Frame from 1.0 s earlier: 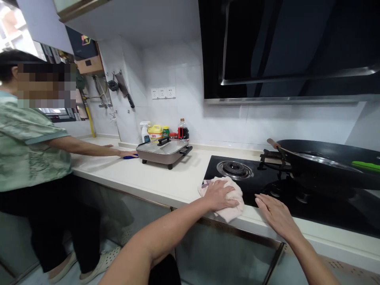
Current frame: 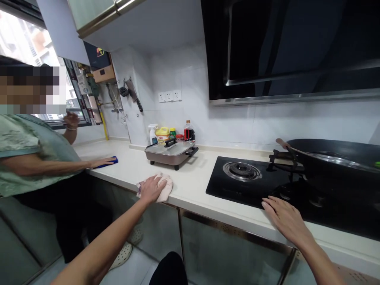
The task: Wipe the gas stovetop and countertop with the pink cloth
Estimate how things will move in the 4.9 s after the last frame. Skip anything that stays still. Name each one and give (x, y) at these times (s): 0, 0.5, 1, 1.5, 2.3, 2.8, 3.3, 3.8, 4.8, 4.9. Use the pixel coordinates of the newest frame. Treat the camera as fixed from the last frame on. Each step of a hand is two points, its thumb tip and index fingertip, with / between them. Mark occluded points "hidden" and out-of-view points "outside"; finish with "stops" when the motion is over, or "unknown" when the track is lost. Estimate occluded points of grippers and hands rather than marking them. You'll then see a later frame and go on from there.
pink cloth: (157, 188) (157, 193) (158, 195) (215, 210) (187, 205) (156, 194) (215, 211) (232, 216) (238, 219) (262, 226)
left hand: (164, 182)/(162, 178) (154, 202)/(163, 183) (162, 206)/(166, 187) (221, 219)/(223, 205) (190, 212)/(195, 201) (160, 201)/(162, 187) (221, 220)/(223, 204) (246, 234)/(250, 211) (206, 189)/(204, 192) (206, 189)/(204, 191)
right hand: (265, 205)/(262, 201) (263, 205)/(261, 200) (262, 206)/(262, 200) (263, 206)/(263, 201) (264, 206)/(262, 201) (262, 205)/(261, 200) (263, 203)/(262, 199) (236, 227)/(239, 208) (247, 228)/(241, 214) (271, 237)/(266, 222)

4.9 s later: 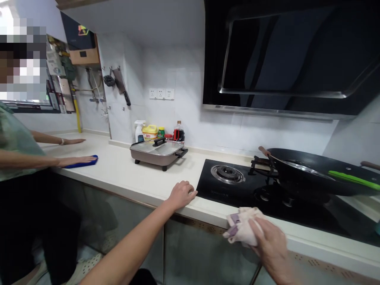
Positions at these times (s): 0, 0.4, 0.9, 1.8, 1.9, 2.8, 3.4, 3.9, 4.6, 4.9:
pink cloth: (246, 226) (297, 240) (195, 210) (306, 243) (301, 239) (244, 199) (208, 193) (238, 201) (235, 194) (240, 186)
right hand: (253, 236)/(250, 223) (291, 247)/(298, 229) (192, 214)/(191, 201) (306, 241)/(309, 226) (300, 231)/(303, 222) (241, 190)/(249, 186) (201, 189)/(204, 180) (232, 196)/(232, 186) (234, 186)/(236, 185) (236, 180)/(239, 180)

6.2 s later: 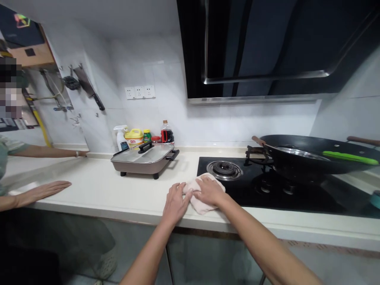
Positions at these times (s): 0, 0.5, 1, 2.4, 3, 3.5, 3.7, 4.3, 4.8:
pink cloth: (204, 195) (237, 203) (278, 209) (333, 216) (213, 218) (264, 221) (304, 225) (291, 221) (207, 218)
left hand: (189, 191)/(186, 184) (192, 193)/(191, 195) stops
right hand: (194, 193)/(196, 181) (230, 201)/(227, 188) (279, 203)/(276, 197) (324, 205)/(328, 199) (210, 229)/(210, 205) (269, 235)/(266, 213) (311, 240)/(309, 214) (299, 236)/(297, 212) (207, 221)/(203, 207)

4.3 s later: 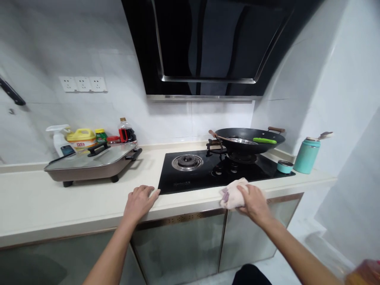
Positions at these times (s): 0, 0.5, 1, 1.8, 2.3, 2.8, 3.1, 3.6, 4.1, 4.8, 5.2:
pink cloth: (235, 195) (169, 210) (239, 197) (179, 211) (183, 197) (186, 200) (189, 199) (198, 203) (214, 204) (113, 225) (103, 228)
left hand: (158, 191)/(155, 191) (155, 192)/(154, 192) (157, 192)/(155, 192) (157, 193)/(155, 193) (157, 192)/(155, 192) (179, 193)/(178, 184) (193, 201)/(187, 191) (215, 211)/(204, 191) (223, 216)/(225, 197) (108, 240)/(116, 212) (108, 238)/(111, 218)
right hand: (240, 204)/(238, 187) (170, 213)/(166, 200) (245, 204)/(240, 191) (182, 219)/(177, 198) (181, 193)/(182, 178) (186, 195)/(184, 182) (217, 186)/(215, 183) (215, 181)/(215, 181) (220, 176)/(216, 181) (216, 181)/(215, 182) (216, 180)/(215, 182)

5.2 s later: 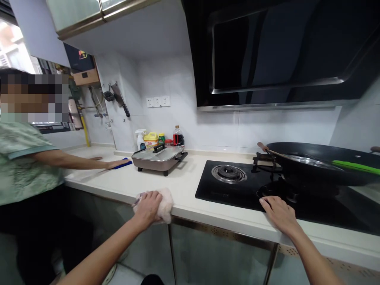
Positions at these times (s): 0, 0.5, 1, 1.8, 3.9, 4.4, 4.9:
pink cloth: (156, 206) (240, 230) (225, 225) (151, 201) (196, 171) (197, 189) (195, 202)
left hand: (157, 215)/(161, 201) (254, 256)/(248, 219) (231, 230)/(234, 220) (156, 198)/(154, 186) (207, 164)/(204, 164) (209, 183)/(208, 180) (208, 194)/(209, 190)
right hand: (261, 200)/(260, 201) (263, 202)/(263, 202) (265, 203)/(266, 204) (263, 203)/(263, 202) (261, 204)/(259, 202) (260, 205)/(259, 204) (264, 215)/(259, 203)

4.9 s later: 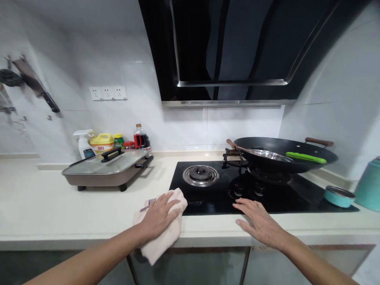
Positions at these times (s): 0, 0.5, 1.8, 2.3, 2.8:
pink cloth: (161, 224) (178, 184) (221, 205) (219, 199) (223, 224)
left hand: (178, 210)/(180, 203) (187, 175)/(187, 174) (238, 199)/(237, 196) (237, 195)/(229, 183) (245, 227)/(240, 207)
right hand: (238, 221)/(233, 207) (239, 220)/(233, 207) (243, 208)/(238, 199) (243, 207)/(239, 202) (246, 207)/(242, 209)

